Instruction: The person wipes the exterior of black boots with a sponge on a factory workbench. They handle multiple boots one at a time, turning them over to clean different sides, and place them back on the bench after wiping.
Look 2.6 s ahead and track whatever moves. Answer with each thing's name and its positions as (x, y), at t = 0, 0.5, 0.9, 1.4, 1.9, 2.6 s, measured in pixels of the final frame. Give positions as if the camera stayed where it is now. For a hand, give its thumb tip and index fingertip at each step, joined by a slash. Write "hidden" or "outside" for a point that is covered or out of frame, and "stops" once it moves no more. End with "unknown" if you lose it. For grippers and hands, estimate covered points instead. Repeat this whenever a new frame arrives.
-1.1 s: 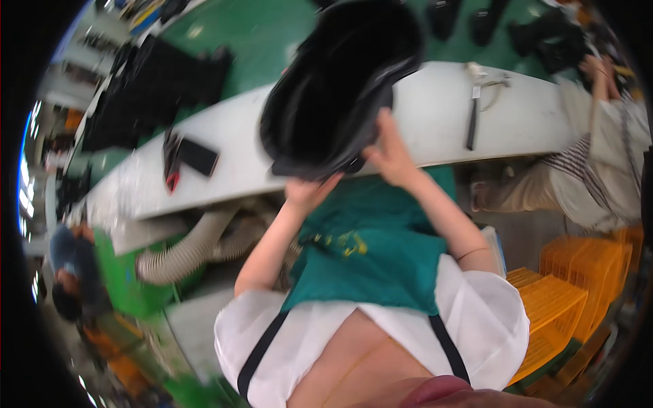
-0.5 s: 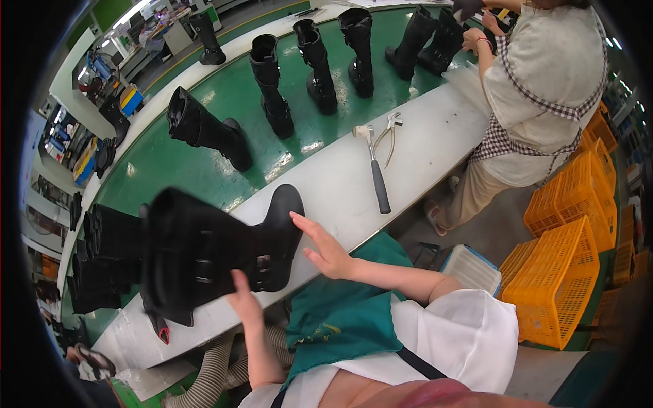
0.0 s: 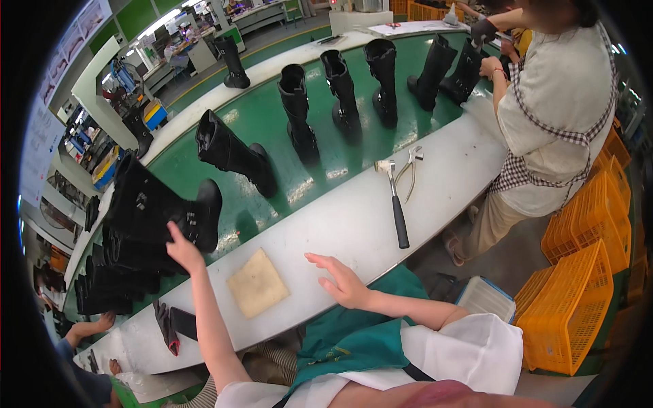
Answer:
tall black boot with buckles: (161, 214) (209, 175) stops
black smartphone: (185, 323) (185, 323) (185, 323) (181, 320) (205, 303) (263, 262)
left hand: (171, 225)/(175, 226) (228, 217)/(213, 209) (230, 304)/(212, 293) (193, 317)/(172, 308) (196, 306)/(176, 296) (266, 277)/(234, 256)
right hand: (323, 282)/(310, 257) (321, 284)/(307, 266) (326, 280)/(312, 263) (301, 287)/(289, 276) (300, 285)/(289, 276) (277, 271)/(261, 261)

